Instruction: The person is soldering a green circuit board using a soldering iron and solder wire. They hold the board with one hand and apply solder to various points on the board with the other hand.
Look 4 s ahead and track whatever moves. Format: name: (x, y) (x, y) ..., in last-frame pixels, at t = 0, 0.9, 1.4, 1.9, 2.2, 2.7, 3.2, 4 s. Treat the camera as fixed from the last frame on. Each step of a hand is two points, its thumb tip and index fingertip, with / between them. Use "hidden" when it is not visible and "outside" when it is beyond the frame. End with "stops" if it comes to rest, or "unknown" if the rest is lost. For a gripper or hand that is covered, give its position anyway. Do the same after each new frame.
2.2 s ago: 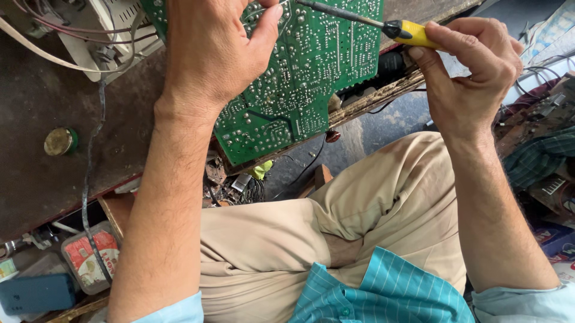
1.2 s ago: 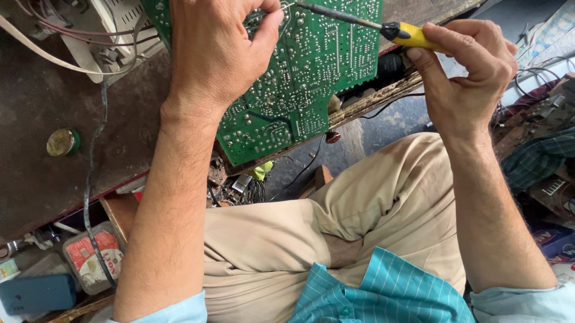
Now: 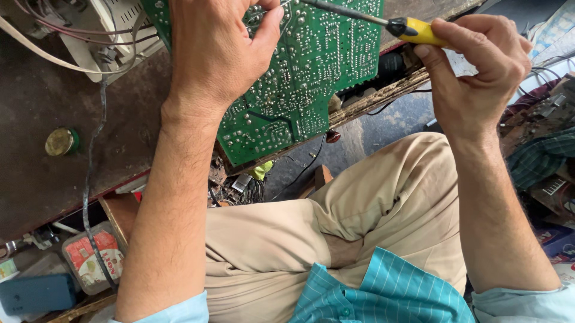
yellow-handled soldering iron: (411, 30) (408, 31) (407, 31) (407, 30) (407, 30) (427, 29) (356, 12) (385, 13)
coil of solder wire: (258, 13) (259, 15) (259, 16) (259, 16) (259, 16) (261, 18) (296, 24) (298, 13)
left hand: (271, 16)/(266, 16) (273, 16)/(267, 17) (274, 14)/(267, 18) (275, 14)/(266, 20) (276, 15)/(268, 18) (279, 15)/(271, 16) (290, 33)/(279, 16) (278, 21)/(270, 12)
right hand: (424, 54)/(434, 31) (420, 55)/(431, 32) (421, 55)/(431, 32) (420, 53)/(430, 32) (421, 53)/(430, 32) (427, 45)/(444, 20) (312, 27)/(332, 6) (361, 30)/(363, 24)

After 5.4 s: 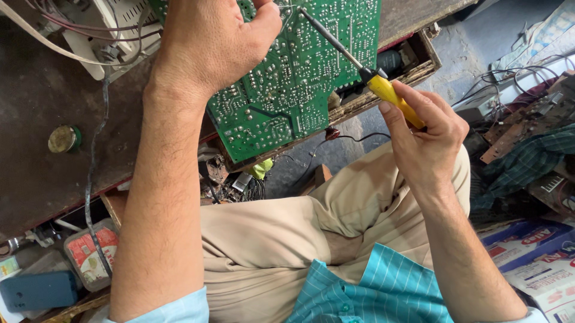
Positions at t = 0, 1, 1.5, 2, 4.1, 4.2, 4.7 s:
yellow-handled soldering iron: (377, 84) (371, 84) (370, 83) (364, 89) (370, 87) (369, 86) (385, 91)
left hand: (266, 3)/(251, 16) (265, 2)/(255, 8) (268, 3)/(256, 6) outside/(258, 0) (264, 8)/(264, 0) (264, 10)/(264, 1) (259, 18)/(255, 17)
right hand: (384, 103)/(397, 81) (377, 103)/(386, 83) (377, 102)/(387, 81) (371, 112)/(377, 94) (378, 111)/(385, 94) (377, 110)/(383, 96) (386, 115)/(401, 98)

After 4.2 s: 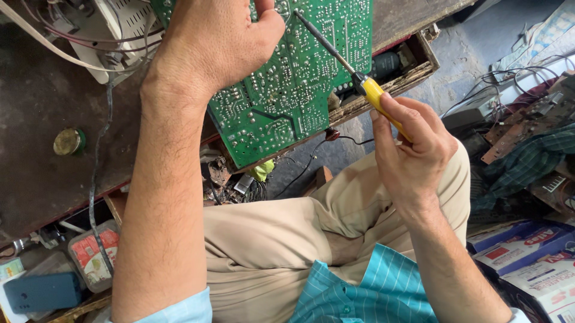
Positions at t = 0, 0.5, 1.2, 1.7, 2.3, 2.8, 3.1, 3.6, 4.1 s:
yellow-handled soldering iron: (369, 88) (385, 92) (363, 105) (356, 102) (359, 90) (362, 83) (363, 82) (360, 91) (361, 95)
coil of solder wire: (287, 17) (282, 21) (274, 35) (277, 33) (278, 33) (277, 34) (277, 35) (272, 22) (273, 20)
left hand: (265, 14)/(265, 6) (259, 21)/(256, 21) (255, 40)/(248, 36) (258, 35)/(255, 30) (258, 35)/(255, 31) (257, 36)/(255, 30) (260, 36)/(257, 30) (255, 20)/(256, 15) (258, 20)/(255, 12)
right hand: (377, 111)/(383, 97) (387, 117)/(401, 99) (371, 122)/(380, 106) (366, 118)/(374, 100) (366, 106)/(374, 87) (368, 100)/(371, 79) (369, 97)/(374, 77) (368, 106)/(376, 88) (369, 109)/(377, 92)

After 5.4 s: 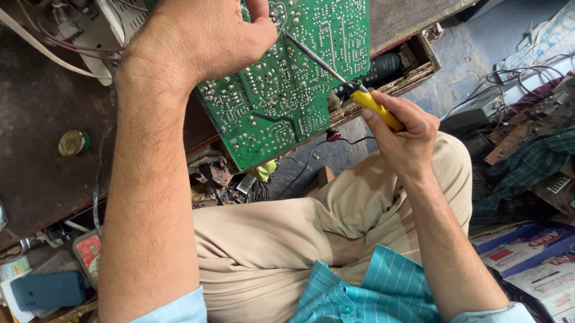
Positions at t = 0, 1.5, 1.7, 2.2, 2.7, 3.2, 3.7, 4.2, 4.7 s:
yellow-handled soldering iron: (358, 97) (357, 112) (356, 113) (351, 119) (338, 130) (332, 130) (334, 129) (339, 127) (341, 126)
coil of solder wire: (276, 22) (276, 44) (277, 46) (277, 47) (278, 46) (277, 47) (277, 48) (279, 30) (280, 30)
left hand: (261, 11)/(251, 12) (260, 46)/(258, 41) (262, 47)/(259, 42) (262, 50)/(259, 41) (261, 49)/(260, 43) (262, 48)/(261, 41) (262, 48)/(261, 41) (261, 29)/(257, 25) (261, 31)/(256, 25)
right hand: (366, 111)/(375, 93) (366, 128)/(373, 110) (364, 130)/(372, 112) (358, 138)/(367, 121) (341, 151)/(350, 133) (338, 151)/(343, 135) (340, 149)/(347, 133) (344, 148)/(351, 134) (347, 145)/(354, 131)

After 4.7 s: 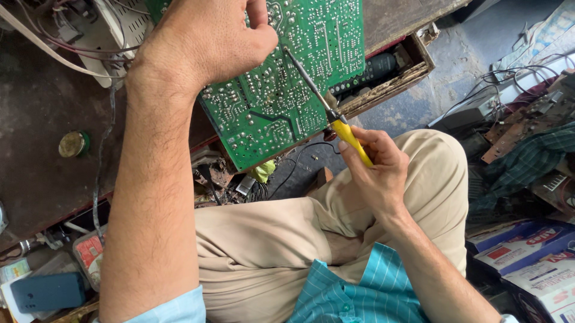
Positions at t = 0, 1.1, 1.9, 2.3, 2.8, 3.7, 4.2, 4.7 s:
yellow-handled soldering iron: (339, 127) (339, 125) (338, 125) (340, 126) (387, 102) (398, 107) (357, 121) (365, 120)
coil of solder wire: (278, 32) (279, 38) (278, 37) (279, 38) (278, 33) (290, 145) (296, 200) (307, 179)
left hand: (258, 33)/(253, 27) (258, 34)/(254, 27) (260, 30)/(257, 24) (259, 30)/(257, 24) (257, 31)/(255, 25) (241, 69)/(233, 71) (295, 176)/(300, 179) (316, 175)/(310, 177)
right hand: (345, 145)/(352, 131) (346, 145)/(352, 130) (346, 144)/(352, 130) (347, 144)/(353, 129) (388, 126)/(399, 111) (395, 131)/(407, 115) (337, 156)/(348, 124) (354, 151)/(352, 125)

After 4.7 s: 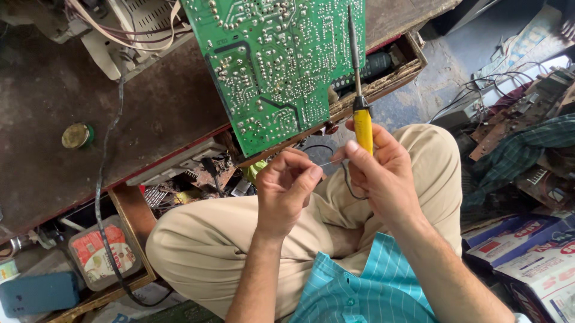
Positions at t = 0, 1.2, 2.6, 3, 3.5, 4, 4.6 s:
yellow-handled soldering iron: (362, 117) (365, 114) (357, 105) (354, 105) (362, 101) (368, 98) (372, 70)
coil of solder wire: (307, 174) (305, 189) (286, 166) (285, 166) (232, 148) (178, 122) (194, 135)
left hand: (316, 171)/(310, 172) (335, 179)/(322, 174) (315, 151)/(308, 153) (311, 152)/(306, 151) (255, 127)/(250, 126) (201, 92)/(189, 96) (215, 117)/(209, 118)
right hand: (352, 146)/(349, 123) (342, 155)/(353, 121) (331, 144)/(345, 111) (329, 141)/(343, 112) (341, 131)/(353, 109) (351, 112)/(348, 105) (356, 83)/(350, 76)

